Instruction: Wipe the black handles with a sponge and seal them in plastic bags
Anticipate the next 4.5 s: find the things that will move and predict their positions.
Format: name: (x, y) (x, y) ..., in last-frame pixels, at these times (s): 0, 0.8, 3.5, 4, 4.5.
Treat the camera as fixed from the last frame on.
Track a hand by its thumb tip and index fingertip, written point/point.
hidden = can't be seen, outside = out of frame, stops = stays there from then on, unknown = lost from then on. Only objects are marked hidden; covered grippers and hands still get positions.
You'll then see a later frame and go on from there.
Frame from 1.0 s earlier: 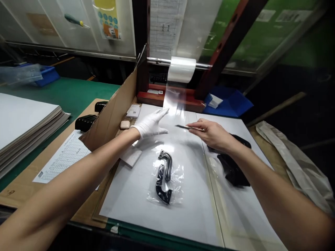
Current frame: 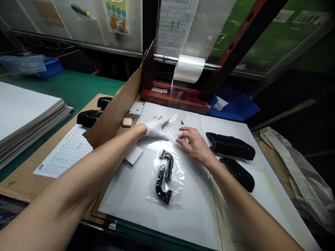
cream utility knife: (184, 128) (186, 135) stops
black curved handle: hidden hidden hidden (248, 186) (231, 203)
left hand: (170, 127)/(170, 121) (158, 203)/(161, 204) unknown
right hand: (178, 138)/(180, 141) (189, 203)/(178, 207) (159, 206)/(153, 191) (243, 189)/(261, 182) (278, 242)/(271, 228)

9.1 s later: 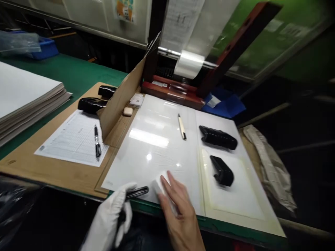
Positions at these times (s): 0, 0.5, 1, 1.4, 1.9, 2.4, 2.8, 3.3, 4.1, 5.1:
white sponge: (162, 187) (155, 206) (152, 179) (146, 189) (152, 183) (165, 205) (130, 217) (135, 199) (133, 141) (130, 139)
black curved handle: (131, 195) (132, 195) (133, 195) (129, 209) (129, 208) (138, 204) (128, 210) (116, 217) (111, 202) outside
right hand: (163, 193)/(161, 176) (160, 216)/(151, 197) (148, 196)/(143, 180) (151, 197)/(138, 185) (153, 197)/(143, 182) (170, 187)/(155, 179) (138, 218)/(127, 206) (137, 205)/(123, 195) (134, 146)/(134, 137) unknown

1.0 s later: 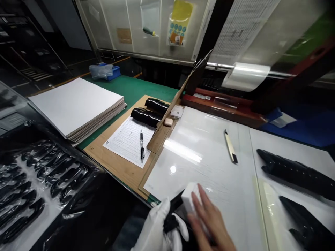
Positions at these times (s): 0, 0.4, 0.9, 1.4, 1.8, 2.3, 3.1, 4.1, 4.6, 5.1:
white sponge: (192, 199) (185, 208) (191, 204) (213, 240) (168, 232) (173, 215) (173, 152) (171, 148) stops
black curved handle: (173, 209) (168, 224) (167, 222) (179, 222) (167, 224) (155, 225) (153, 207) hidden outside (204, 207)
left hand: (170, 193)/(177, 206) (175, 207)/(178, 238) (176, 210)/(175, 238) (188, 223)/(197, 237) unknown
right hand: (191, 218)/(189, 198) (195, 220)/(183, 200) (198, 222)/(188, 199) (228, 220)/(203, 201) (181, 238)/(174, 219) (180, 223)/(169, 205) (181, 159)/(180, 149) unknown

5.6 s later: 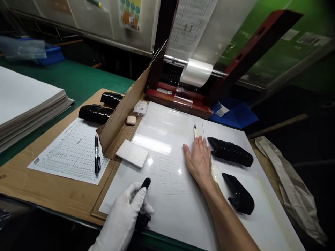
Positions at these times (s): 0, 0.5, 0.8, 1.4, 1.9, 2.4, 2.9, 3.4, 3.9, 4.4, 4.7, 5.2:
white sponge: (132, 153) (132, 153) (132, 153) (132, 153) (132, 153) (132, 153) (132, 153) (132, 153) (132, 153) (132, 153) (125, 162) outside
black curved handle: (143, 199) (128, 195) (142, 196) (163, 190) (176, 183) stops
black curved handle: hidden hidden hidden hidden hidden hidden hidden (241, 203) outside (107, 232) (93, 228) (110, 249)
clear plastic film strip on a roll: (184, 99) (184, 99) (184, 107) (183, 136) (185, 150) (182, 138) (179, 133) (180, 125) stops
left hand: (147, 183)/(145, 197) (137, 182)/(133, 187) (155, 189)/(148, 195) (180, 180)/(171, 187) (172, 215)/(183, 204) (174, 171)/(171, 183) (164, 172)/(167, 162) (262, 218)/(236, 198) (187, 250)/outside (103, 240)/(110, 235) (107, 220)/(110, 201) unknown
right hand: (186, 146)/(196, 138) (169, 131)/(171, 132) (174, 124)/(175, 121) (169, 193)/(167, 199) (175, 250)/outside (197, 180)/(192, 173) (194, 178)/(190, 174) outside outside (134, 194)/(132, 187) (120, 174)/(117, 159) outside

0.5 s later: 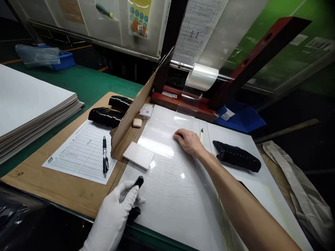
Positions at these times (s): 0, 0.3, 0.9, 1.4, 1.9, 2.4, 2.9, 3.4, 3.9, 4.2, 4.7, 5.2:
white sponge: (139, 155) (139, 155) (139, 155) (139, 155) (139, 155) (139, 155) (139, 155) (139, 155) (139, 155) (133, 162) outside (156, 237)
black curved handle: (136, 195) (149, 196) (170, 191) (182, 185) stops
black curved handle: hidden hidden hidden hidden hidden hidden (249, 209) outside (117, 229) (105, 224) (120, 246) outside
clear plastic film strip on a roll: (188, 103) (189, 110) (189, 139) (191, 153) (188, 140) (185, 135) (186, 127) stops
left hand: (146, 182)/(140, 187) (163, 190)/(156, 195) (189, 182)/(179, 188) (180, 216)/(190, 206) (181, 173)/(177, 184) (170, 174)/(173, 164) (272, 226)/(243, 203) (196, 250)/outside (114, 236)/(120, 233) (118, 217)/(120, 199) unknown
right hand: (174, 134)/(176, 134) (180, 126)/(181, 124) (175, 195)/(173, 200) outside (204, 182)/(199, 176) (201, 181)/(196, 177) outside outside (143, 194)/(140, 187) (128, 173)/(126, 159) outside/(162, 250) outside/(144, 247)

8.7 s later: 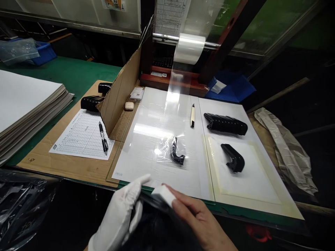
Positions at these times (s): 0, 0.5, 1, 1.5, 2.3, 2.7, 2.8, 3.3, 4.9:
white sponge: (164, 197) (161, 186) (162, 184) (165, 181) (146, 191) (149, 176) (125, 191) (127, 180) (216, 161)
black curved handle: (144, 199) (146, 204) (146, 205) (144, 205) (135, 207) (134, 196) (132, 199) (127, 207) hidden
left hand: (146, 182)/(149, 177) (148, 186)/(156, 196) (148, 186)/(158, 210) (146, 192)/(152, 214) (152, 192)/(155, 184) (147, 192)/(150, 179) (145, 191)/(147, 183) (138, 192)/(139, 175) outside
right hand: (170, 200)/(163, 186) (171, 193)/(158, 179) (170, 194)/(158, 179) (170, 196)/(160, 179) (155, 209)/(141, 197) (153, 197)/(137, 186) (145, 200)/(130, 188) (140, 184)/(130, 169) unknown

